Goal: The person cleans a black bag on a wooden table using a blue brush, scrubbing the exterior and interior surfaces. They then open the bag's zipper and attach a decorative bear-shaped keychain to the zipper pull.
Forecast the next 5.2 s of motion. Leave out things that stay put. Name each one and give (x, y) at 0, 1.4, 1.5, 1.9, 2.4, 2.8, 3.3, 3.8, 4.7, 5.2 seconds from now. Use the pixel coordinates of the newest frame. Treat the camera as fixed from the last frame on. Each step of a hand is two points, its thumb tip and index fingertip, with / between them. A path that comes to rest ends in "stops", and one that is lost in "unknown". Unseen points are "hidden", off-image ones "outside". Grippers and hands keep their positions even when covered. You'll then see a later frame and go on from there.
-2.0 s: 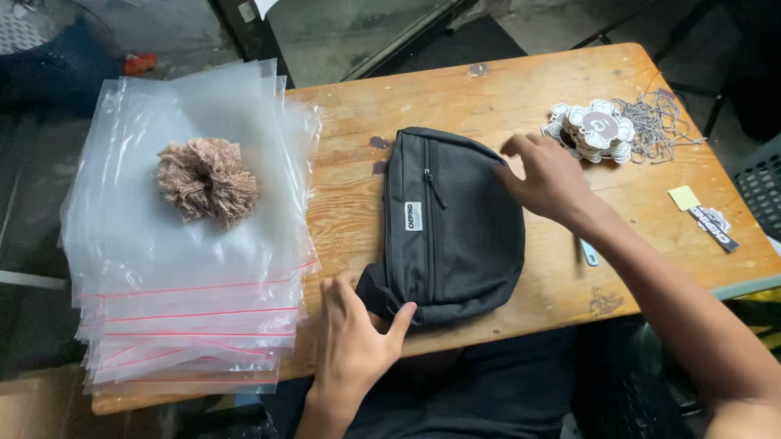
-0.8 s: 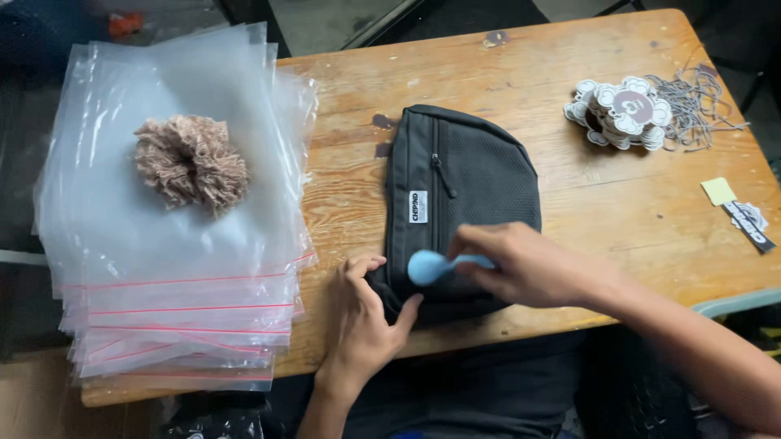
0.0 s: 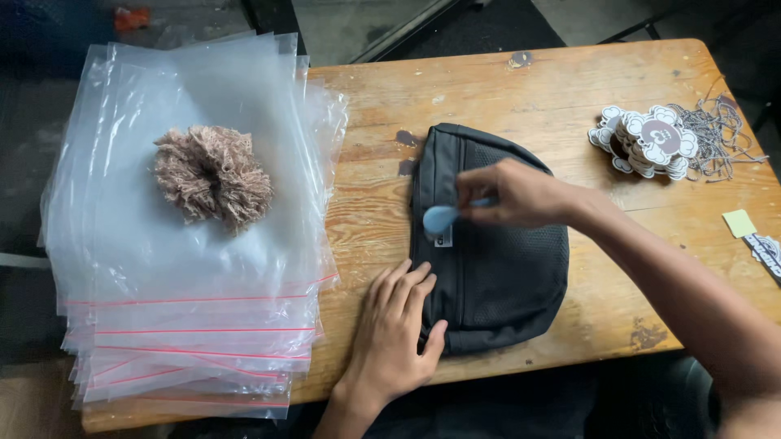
black zippered bag: (491, 241) (490, 244) (491, 245) (504, 246) (501, 238) (499, 238) (498, 240) (499, 243) (493, 225) (491, 226)
light blue brush: (461, 211) (553, 302) (607, 267) (541, 300) (583, 160) (553, 129) (563, 147) (581, 174) (565, 196) (556, 213)
left hand: (444, 325)/(437, 278) (419, 321)/(440, 280) (415, 322)/(439, 278) (477, 319)/(495, 279) (485, 314)/(493, 283) (484, 316)/(491, 283) (501, 316)/(494, 284) (552, 339)/(539, 313) (520, 281)/(513, 274) (552, 256)/(529, 273)
right hand: (461, 218)/(466, 214) (575, 320)/(565, 311) (618, 291)/(619, 280) (552, 311)/(551, 303) (585, 166)/(590, 161) (556, 142)/(558, 137) (547, 171)/(574, 168) (561, 212)/(586, 203) (528, 248)/(551, 228) (534, 264)/(556, 242)

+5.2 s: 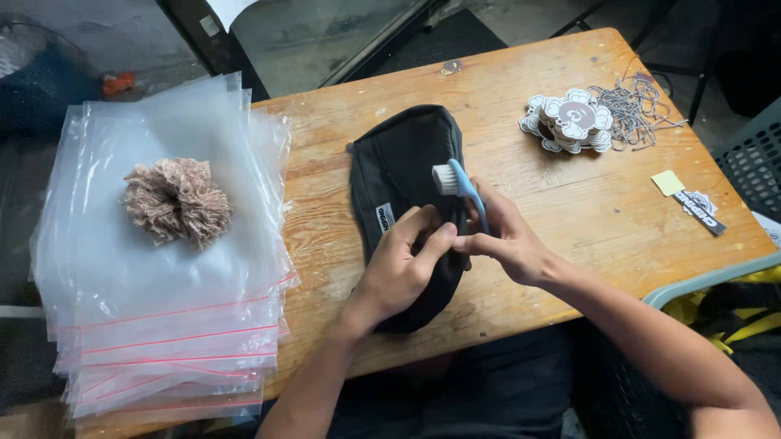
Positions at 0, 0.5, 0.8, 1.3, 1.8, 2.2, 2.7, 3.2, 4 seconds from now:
black zippered bag: (409, 207) (412, 209) (419, 214) (420, 213) (425, 225) (440, 227) (429, 227) (428, 238) (435, 231)
light blue brush: (465, 189) (476, 180) (493, 151) (471, 252) (491, 154) (515, 161) (483, 237) (524, 133) (531, 131)
left hand: (458, 224)/(448, 244) (417, 212)/(420, 242) (430, 223)/(426, 254) (425, 225)/(420, 251) (445, 239)/(430, 261) (456, 215)/(439, 219) (430, 193)/(433, 215) (424, 194)/(422, 217) (429, 195)/(425, 217)
right hand: (451, 235)/(470, 215) (461, 212)/(478, 212) (472, 173)/(488, 188) (473, 251)/(471, 257) (482, 170)/(502, 172) (484, 188)/(509, 183) (494, 240)/(498, 247) (530, 144)/(532, 145) (538, 142)/(543, 138)

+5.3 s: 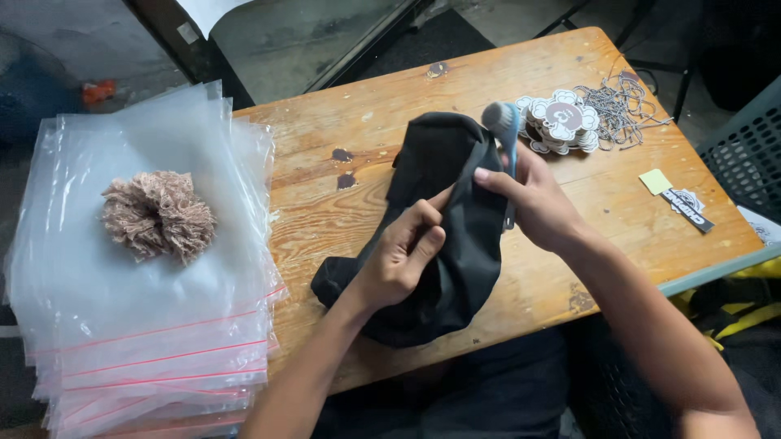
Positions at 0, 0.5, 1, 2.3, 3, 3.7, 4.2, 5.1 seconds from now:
black zippered bag: (433, 232) (415, 199) (421, 211) (424, 235) (422, 227) (424, 233) (427, 235) (427, 239)
light blue brush: (509, 140) (513, 182) (527, 139) (387, 200) (453, 216) (482, 245) (478, 221) (528, 336)
left hand: (444, 227)/(437, 246) (428, 246)/(443, 215) (409, 260)/(435, 254) (348, 211)/(346, 181) (405, 241)/(407, 206) (426, 267)/(412, 208) stops
right hand: (475, 167)/(485, 163) (473, 227)/(489, 177) (503, 184)/(535, 162) (396, 208)/(390, 201) (466, 228)/(457, 220) (493, 255)/(486, 247) (494, 227)/(487, 224) (550, 329)/(529, 335)

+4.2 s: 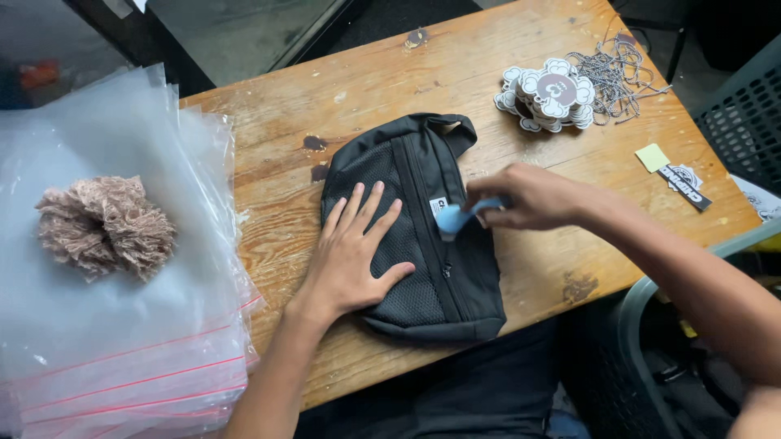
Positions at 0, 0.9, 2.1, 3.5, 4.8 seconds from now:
black zippered bag: (412, 229) (413, 234) (395, 229) (418, 231) (412, 223)
light blue brush: (467, 212) (522, 336) (494, 170) (451, 214) (382, 279)
left hand: (412, 270)/(400, 203) (412, 267)/(401, 202) (331, 288)/(343, 273) (386, 332)/(372, 326) (376, 327)/(370, 311)
right hand: (485, 218)/(476, 215) (546, 329)/(523, 334) (450, 212)/(488, 197) (444, 253)/(469, 221) (409, 279)/(389, 283)

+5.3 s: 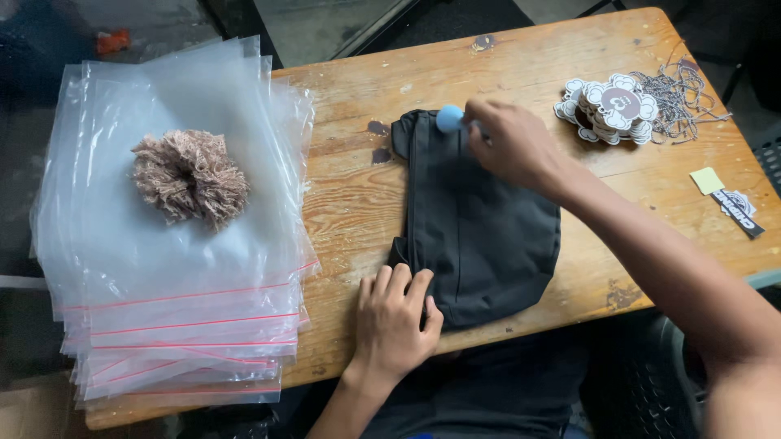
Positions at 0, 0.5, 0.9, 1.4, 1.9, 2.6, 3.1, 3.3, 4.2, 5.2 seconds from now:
black zippered bag: (478, 222) (498, 228) (497, 230) (495, 224) (490, 225) (492, 230) (489, 227) (486, 226) (474, 234) (485, 233)
light blue brush: (461, 122) (503, 283) (503, 282) (489, 254) (607, 193) (573, 160) (522, 142) (486, 185) (459, 196) (546, 239)
left hand: (432, 301)/(429, 279) (433, 308)/(436, 290) (469, 310)/(473, 259) (467, 308)/(468, 269) (465, 308)/(466, 260) (489, 308)/(482, 261) (490, 305)/(479, 257) (489, 304)/(478, 257) (418, 178)/(430, 127) (492, 299)/(472, 232)
right hand: (476, 131)/(467, 122) (520, 290)/(505, 285) (521, 289)/(513, 285) (506, 262)/(493, 257) (626, 206)/(623, 202) (592, 170)/(586, 167) (542, 143)/(538, 139) (503, 190)/(493, 184) (470, 211)/(466, 198) (565, 254)/(556, 240)

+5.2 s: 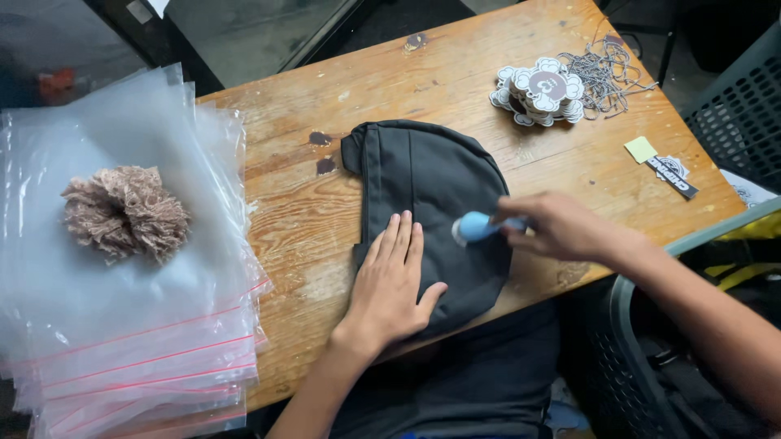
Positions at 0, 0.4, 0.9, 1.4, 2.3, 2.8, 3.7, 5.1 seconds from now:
black zippered bag: (430, 227) (432, 226) (404, 229) (404, 237) (412, 239) (414, 233) (421, 239) (423, 237)
light blue brush: (489, 224) (451, 126) (410, 260) (457, 205) (408, 271) (395, 266) (437, 319) (446, 156)
left hand: (445, 290)/(418, 228) (416, 242)/(408, 201) (358, 201)/(366, 145) (362, 210)/(362, 173) (363, 216)/(363, 188) (359, 282)/(356, 249) (375, 301)/(356, 253) (450, 298)/(439, 243)
right hand: (509, 237)/(499, 225) (466, 136)/(458, 124) (428, 272)/(413, 254) (468, 222)/(459, 198) (427, 264)/(410, 257) (412, 275)/(398, 264) (454, 324)/(445, 322) (468, 167)/(461, 164)

